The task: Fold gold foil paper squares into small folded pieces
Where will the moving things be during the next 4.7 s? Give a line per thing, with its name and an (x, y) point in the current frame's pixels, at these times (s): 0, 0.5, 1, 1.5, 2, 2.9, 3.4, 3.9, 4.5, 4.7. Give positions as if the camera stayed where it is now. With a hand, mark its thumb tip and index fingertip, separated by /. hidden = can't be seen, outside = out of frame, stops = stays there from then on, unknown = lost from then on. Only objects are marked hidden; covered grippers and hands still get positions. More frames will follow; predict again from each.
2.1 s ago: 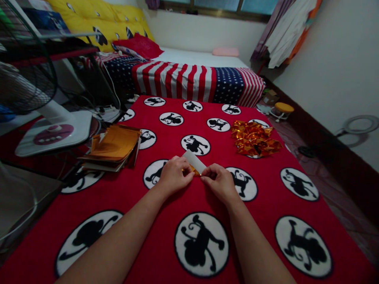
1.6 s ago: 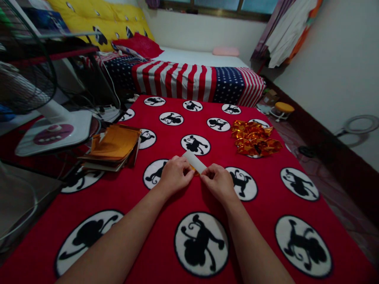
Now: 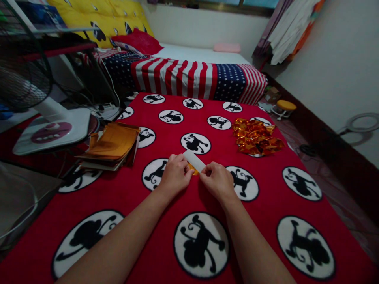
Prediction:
gold foil paper square with white backing: (194, 163) (194, 162) (194, 162) (194, 163) (193, 162) (195, 163) (192, 162) (196, 154) (189, 178) (186, 179)
left hand: (191, 169)/(187, 174) (192, 171)/(191, 170) (197, 171)/(193, 170) (189, 170)/(195, 170) (188, 171)/(195, 171) (180, 170)/(194, 169) (191, 171)/(190, 155) (189, 158)/(180, 145) (184, 163)/(188, 164) (185, 162)/(189, 160)
right hand: (204, 173)/(203, 177) (205, 174)/(203, 176) (204, 174)/(204, 176) (204, 175)/(204, 175) (202, 174)/(203, 176) (202, 171)/(206, 165) (202, 169)/(205, 171) (193, 167)/(200, 169) (203, 165)/(205, 163) (196, 174)/(200, 172)

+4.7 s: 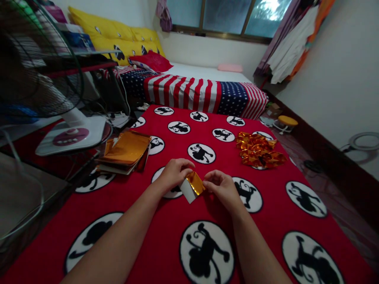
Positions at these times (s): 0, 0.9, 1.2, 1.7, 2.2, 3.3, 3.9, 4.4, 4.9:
gold foil paper square with white backing: (192, 186) (199, 175) (199, 173) (198, 174) (199, 174) (199, 173) stops
left hand: (191, 170)/(195, 168) (194, 174)/(196, 173) (194, 174)/(195, 173) (190, 181)/(191, 179) stops
right hand: (203, 182)/(206, 180) (207, 178)/(203, 175) (203, 183)/(195, 179) (201, 190)/(194, 182) (195, 196)/(193, 186) (197, 193)/(192, 190) (196, 186)/(194, 187) (197, 182)/(197, 185) (197, 181)/(198, 185)

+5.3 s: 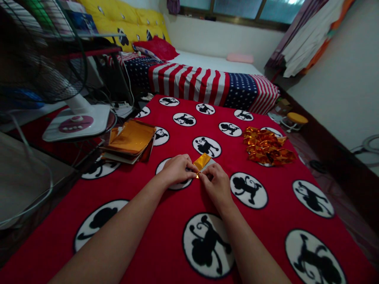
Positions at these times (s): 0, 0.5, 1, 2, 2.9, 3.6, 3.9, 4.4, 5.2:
right hand: (202, 174)/(202, 177) (205, 173)/(204, 179) (204, 174)/(205, 179) (204, 174)/(205, 179) (203, 173)/(205, 179) (205, 173)/(206, 175) (209, 176)/(210, 177) (204, 176)/(207, 176) (209, 178)/(209, 178)

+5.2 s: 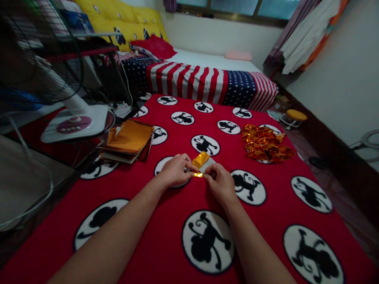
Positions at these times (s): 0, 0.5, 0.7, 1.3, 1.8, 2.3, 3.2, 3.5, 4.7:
gold foil paper square with white backing: (203, 163) (202, 164) (203, 163) (203, 161) (199, 178) (199, 175) (194, 173) (196, 172) (197, 169)
left hand: (196, 174)/(197, 171) (193, 173)/(198, 171) (191, 174)/(198, 172) (192, 160)/(194, 155) (195, 167)/(202, 165) (195, 162)/(195, 156) (195, 159)/(198, 158) (199, 159)/(202, 159) (197, 184)/(198, 186)
right hand: (207, 176)/(207, 175) (207, 176)/(207, 175) (207, 175)/(207, 175) (208, 172)/(210, 172) (212, 167)/(212, 162) (210, 170)/(210, 167) (205, 184)/(199, 177) (206, 180)/(200, 179) (203, 177)/(203, 179)

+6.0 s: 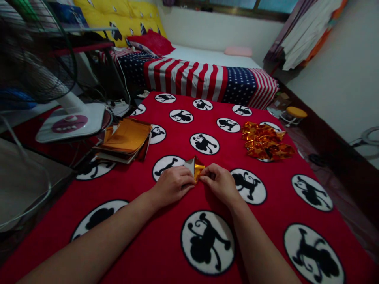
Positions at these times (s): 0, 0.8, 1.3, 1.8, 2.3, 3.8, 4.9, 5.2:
left hand: (194, 185)/(195, 186) (190, 182)/(194, 183) (190, 180)/(194, 182) (193, 175)/(190, 180) (193, 175)/(190, 180) (194, 177)/(200, 176) (189, 175)/(200, 175) (188, 176)/(201, 176)
right hand: (201, 177)/(202, 177) (201, 176)/(202, 178) (204, 175)/(205, 179) (204, 175)/(205, 179) (205, 174)/(205, 177) (208, 177)/(207, 175) (215, 170)/(217, 167) (211, 163)/(209, 162)

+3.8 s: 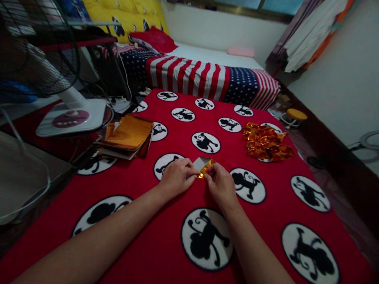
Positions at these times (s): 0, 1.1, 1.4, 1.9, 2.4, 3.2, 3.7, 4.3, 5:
right hand: (209, 175)/(208, 174) (216, 169)/(218, 167) (213, 162)/(211, 161) (211, 172)/(207, 170) (204, 182)/(200, 180) (204, 187)/(198, 183) (208, 184)/(204, 180) (209, 184)/(203, 181) (211, 184)/(205, 179)

